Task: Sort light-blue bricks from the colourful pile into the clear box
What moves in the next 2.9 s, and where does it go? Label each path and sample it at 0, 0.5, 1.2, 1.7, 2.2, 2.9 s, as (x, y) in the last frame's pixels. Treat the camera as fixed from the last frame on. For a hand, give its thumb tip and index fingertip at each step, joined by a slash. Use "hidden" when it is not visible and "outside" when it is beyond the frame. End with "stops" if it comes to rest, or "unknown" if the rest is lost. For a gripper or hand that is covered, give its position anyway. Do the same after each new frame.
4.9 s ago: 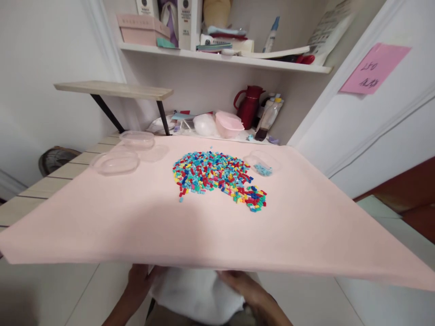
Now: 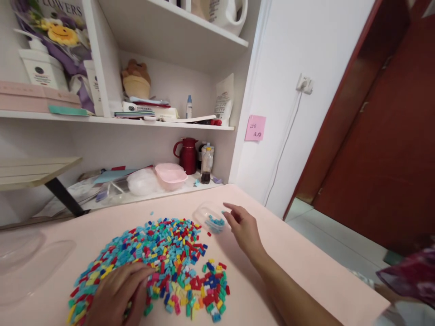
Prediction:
right hand: (226, 212)/(223, 206) (218, 220)/(213, 227) (198, 269)/(193, 265) (197, 277)/(185, 272) (200, 276)/(193, 271) (203, 263)/(195, 263)

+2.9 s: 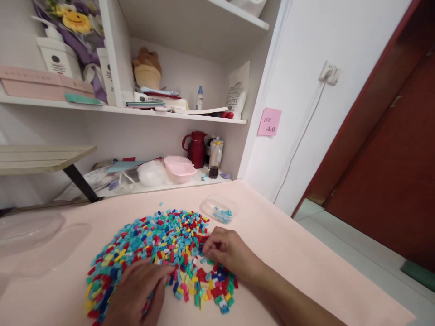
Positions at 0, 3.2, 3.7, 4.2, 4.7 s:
small light-blue brick: hidden (224, 225) (222, 242) hidden hidden
right hand: (211, 255)/(204, 255) (220, 219)/(222, 230) (222, 217)/(206, 230) (217, 228)/(210, 232) (213, 260)/(205, 251)

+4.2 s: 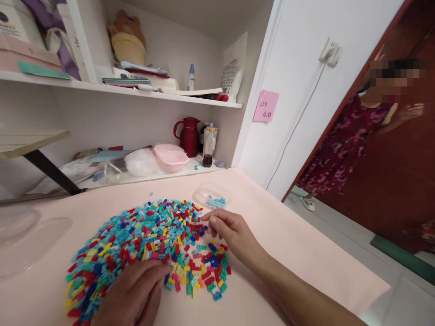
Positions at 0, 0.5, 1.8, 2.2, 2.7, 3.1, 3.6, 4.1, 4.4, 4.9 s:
left hand: (161, 289)/(168, 269) (173, 289)/(185, 264) unknown
right hand: (209, 217)/(202, 221) (205, 249)/(197, 240) (232, 196)/(229, 189) (242, 191)/(234, 192) (202, 246)/(194, 245) (196, 252)/(189, 249) (204, 225)/(204, 229) (200, 214)/(192, 218) (210, 219)/(204, 221) (203, 251)/(191, 246)

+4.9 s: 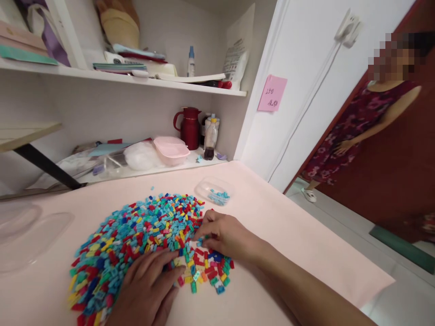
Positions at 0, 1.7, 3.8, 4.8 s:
right hand: (204, 245)/(192, 241) (220, 198)/(213, 199) (202, 229)/(193, 226) (194, 243)/(188, 239)

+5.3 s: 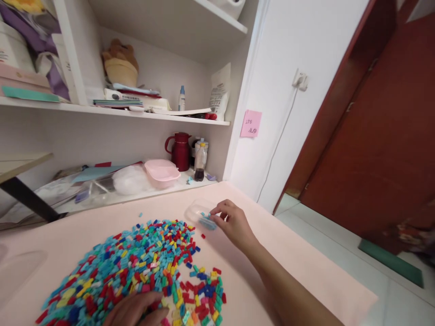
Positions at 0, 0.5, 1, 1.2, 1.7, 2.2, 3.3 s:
right hand: (213, 218)/(209, 218) (209, 228)/(203, 232) (195, 263)/(186, 263) (189, 271)/(179, 268) (185, 289)/(180, 289) (185, 292)/(174, 291) (185, 297)/(175, 300)

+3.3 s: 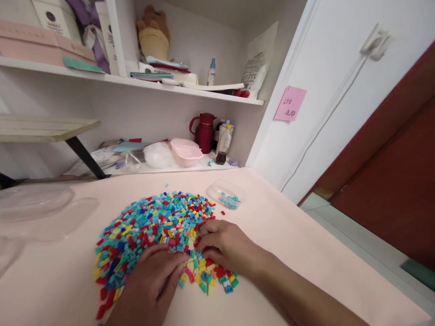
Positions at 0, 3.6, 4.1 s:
right hand: (205, 254)/(197, 255) (219, 235)/(213, 231) (229, 201)/(227, 201)

